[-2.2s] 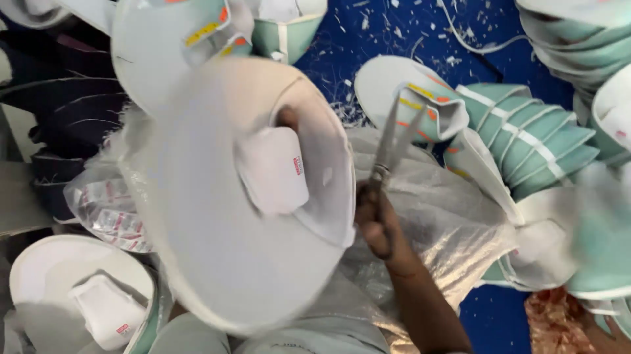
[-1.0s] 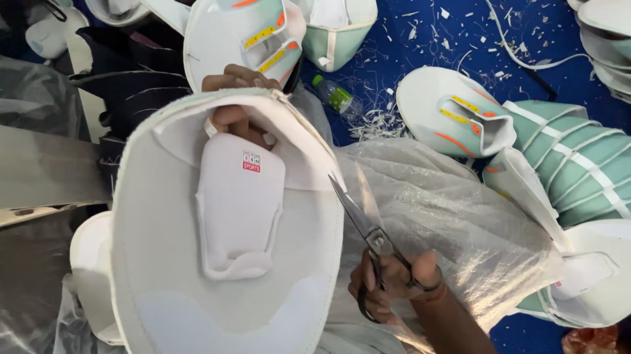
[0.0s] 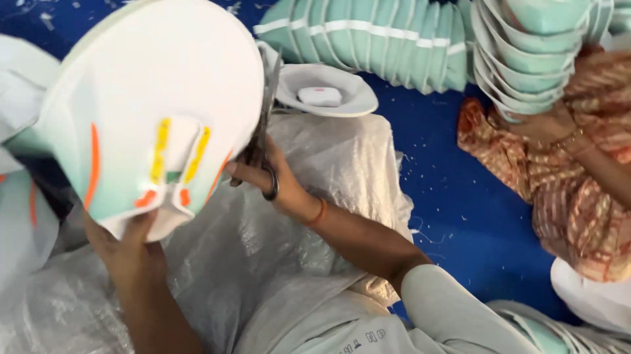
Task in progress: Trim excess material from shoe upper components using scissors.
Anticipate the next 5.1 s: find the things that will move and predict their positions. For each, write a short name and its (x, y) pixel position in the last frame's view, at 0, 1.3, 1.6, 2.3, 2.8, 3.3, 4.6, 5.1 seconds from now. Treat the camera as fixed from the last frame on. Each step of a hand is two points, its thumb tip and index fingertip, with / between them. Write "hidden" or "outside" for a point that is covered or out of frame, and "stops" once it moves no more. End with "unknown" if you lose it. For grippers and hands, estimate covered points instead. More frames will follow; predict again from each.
large metal scissors: (260, 138) (224, 167) (229, 158) (248, 154) (233, 149) (225, 167) (246, 283) (246, 277)
white and mint shoe upper: (158, 118) (422, 131) (413, 132) (413, 132) (413, 132) (413, 132) (413, 132) hidden
white and mint shoe upper: (323, 91) (323, 91) (337, 103) (125, 262) (175, 227) (119, 292) (75, 338) (77, 337)
left hand: (147, 204)/(102, 178) (441, 182)/(446, 177) (311, 123)/(324, 115) (134, 318)/(123, 320) (142, 294)/(100, 332) (108, 219)/(64, 209) (95, 215)/(64, 203) (140, 214)/(115, 188)
right hand: (232, 164)/(231, 133) (206, 206)/(207, 191) (224, 194)/(221, 177) (240, 194)/(239, 170) (215, 210)/(216, 178) (211, 225)/(207, 187) (283, 289)/(259, 322) (283, 285)/(249, 307)

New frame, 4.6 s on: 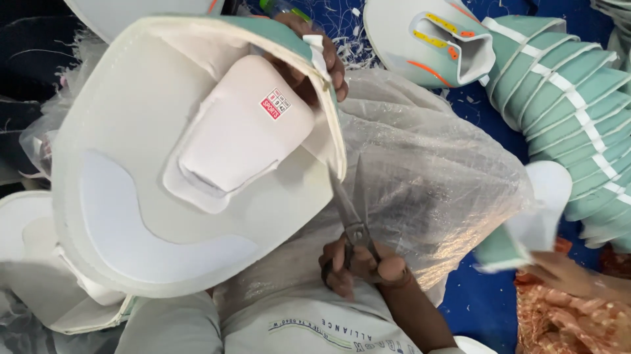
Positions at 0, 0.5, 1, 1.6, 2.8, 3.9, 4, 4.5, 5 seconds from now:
large metal scissors: (356, 232) (368, 229) (382, 213) (399, 205) (408, 159) (435, 159) (447, 157) (408, 131) (369, 215)
white and mint shoe upper: (197, 157) (184, 152) (209, 154) (231, 114) (581, 265) (504, 237) stops
white and mint shoe upper: (429, 41) (429, 41) (429, 41) (429, 41) (429, 41) (378, 129) (390, 139) (265, 191) (167, 192)
left hand: (304, 72)/(305, 41) (317, 100)/(325, 61) (267, 114)/(259, 78) (308, 109)/(302, 72) (533, 312)/(539, 307) (359, 182)/(385, 158) (352, 175)/(376, 152) (311, 153)/(323, 111) (255, 180)/(265, 149)
right hand: (398, 266)/(339, 271) (408, 265)/(345, 253) (424, 262)/(365, 235) (404, 255)/(384, 235) (377, 186)/(371, 170) (420, 184)/(397, 156) (411, 188)/(403, 151) (368, 168)/(389, 138) (414, 259)/(347, 240)

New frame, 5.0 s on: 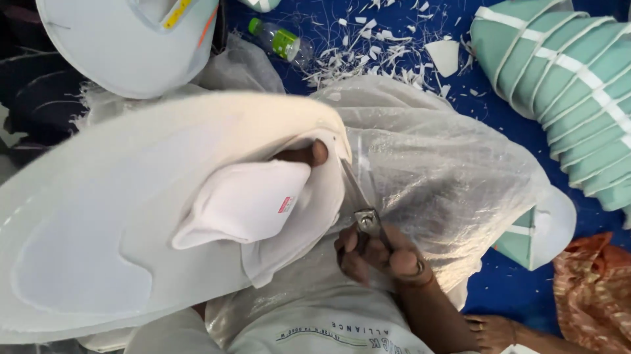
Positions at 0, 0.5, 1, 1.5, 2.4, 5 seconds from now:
large metal scissors: (366, 220) (375, 224) (362, 195) (372, 163) (356, 219) (325, 184)
white and mint shoe upper: (182, 211) (176, 183) (256, 216) (268, 225) (202, 212) outside
left hand: (261, 194)/(268, 164) (239, 218)/(250, 191) (222, 216)/(235, 193) (223, 190)/(238, 171) (212, 67)/(234, 51) outside
right hand: (414, 262)/(348, 247) (395, 264)/(349, 234) (356, 243)/(344, 216) (326, 207)/(332, 175) (405, 227)/(354, 259) (315, 232)/(312, 216)

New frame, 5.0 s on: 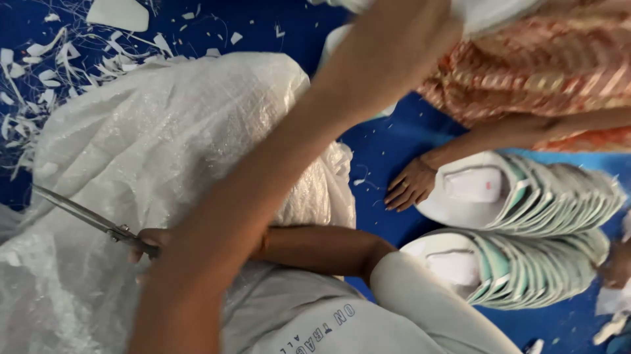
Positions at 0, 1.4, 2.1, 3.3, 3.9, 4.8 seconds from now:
large metal scissors: (118, 234) (73, 97) (137, 102) (275, 90) (258, 178) (255, 199)
white and mint shoe upper: (473, 15) (341, 90) stops
white and mint shoe upper: hidden outside outside (178, 113) (181, 96) (159, 83)
right hand: (151, 286)/(145, 267) (82, 151)/(57, 115) (101, 160)/(104, 93) (249, 131)/(276, 101) (263, 239)/(259, 183) (290, 232)/(254, 221)

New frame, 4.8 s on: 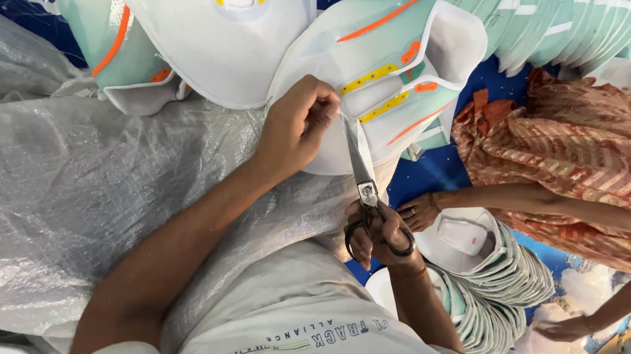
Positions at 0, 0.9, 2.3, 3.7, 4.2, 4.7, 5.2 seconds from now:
large metal scissors: (367, 193) (358, 185) (346, 169) (366, 184) (378, 169) (389, 180) (383, 168)
white and mint shoe upper: (373, 81) (370, 78) (368, 81) (366, 84) (357, 84) (295, 35) (394, 97)
left hand: (336, 107)/(329, 107) (328, 110)/(330, 79) (298, 115)/(318, 101) (329, 96)/(294, 29) (322, 97)/(287, 51) (291, 63)/(265, 11) (333, 190)/(346, 174)
right hand: (401, 229)/(349, 212) (386, 228)/(333, 203) (345, 204)/(334, 190) (344, 217)/(349, 188) (357, 198)/(355, 172) (354, 206)/(365, 179) (373, 203)/(363, 166)

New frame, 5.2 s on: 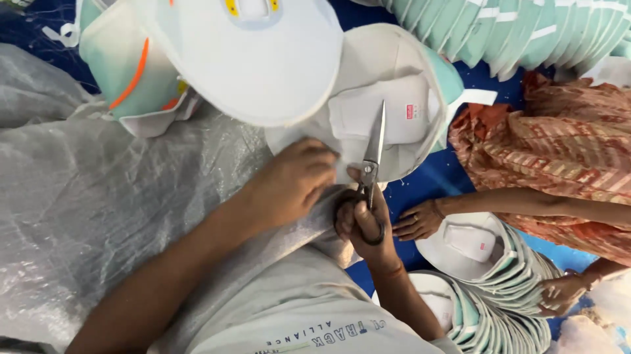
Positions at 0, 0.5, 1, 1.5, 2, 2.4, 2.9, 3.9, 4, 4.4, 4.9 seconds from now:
large metal scissors: (369, 171) (342, 189) (341, 194) (350, 188) (333, 183) (335, 174) (319, 167) (379, 223) (381, 220) (393, 185) (445, 176)
white and mint shoe upper: (370, 103) (374, 107) (368, 104) (369, 104) (361, 106) (362, 106) (332, 100) (325, 94) (327, 94) (324, 101) (323, 97)
left hand: (323, 196)/(333, 180) (312, 118)/(326, 110) (299, 124)/(312, 117) (300, 114)/(310, 83) (306, 109)/(311, 107) (304, 108)/(310, 107) (386, 178)/(388, 150) (353, 123)/(344, 126) (347, 124)/(342, 132) (341, 143)/(338, 143) (342, 143)/(340, 142)
right hand: (360, 205)/(351, 171) (361, 230)/(329, 184) (367, 228)/(325, 194) (366, 234)/(332, 196) (352, 219)/(319, 179) (330, 209)/(320, 187) (320, 226)/(317, 202) (373, 258)/(360, 214) (374, 253)/(364, 211) (387, 227)/(388, 190) (411, 203)/(422, 177)

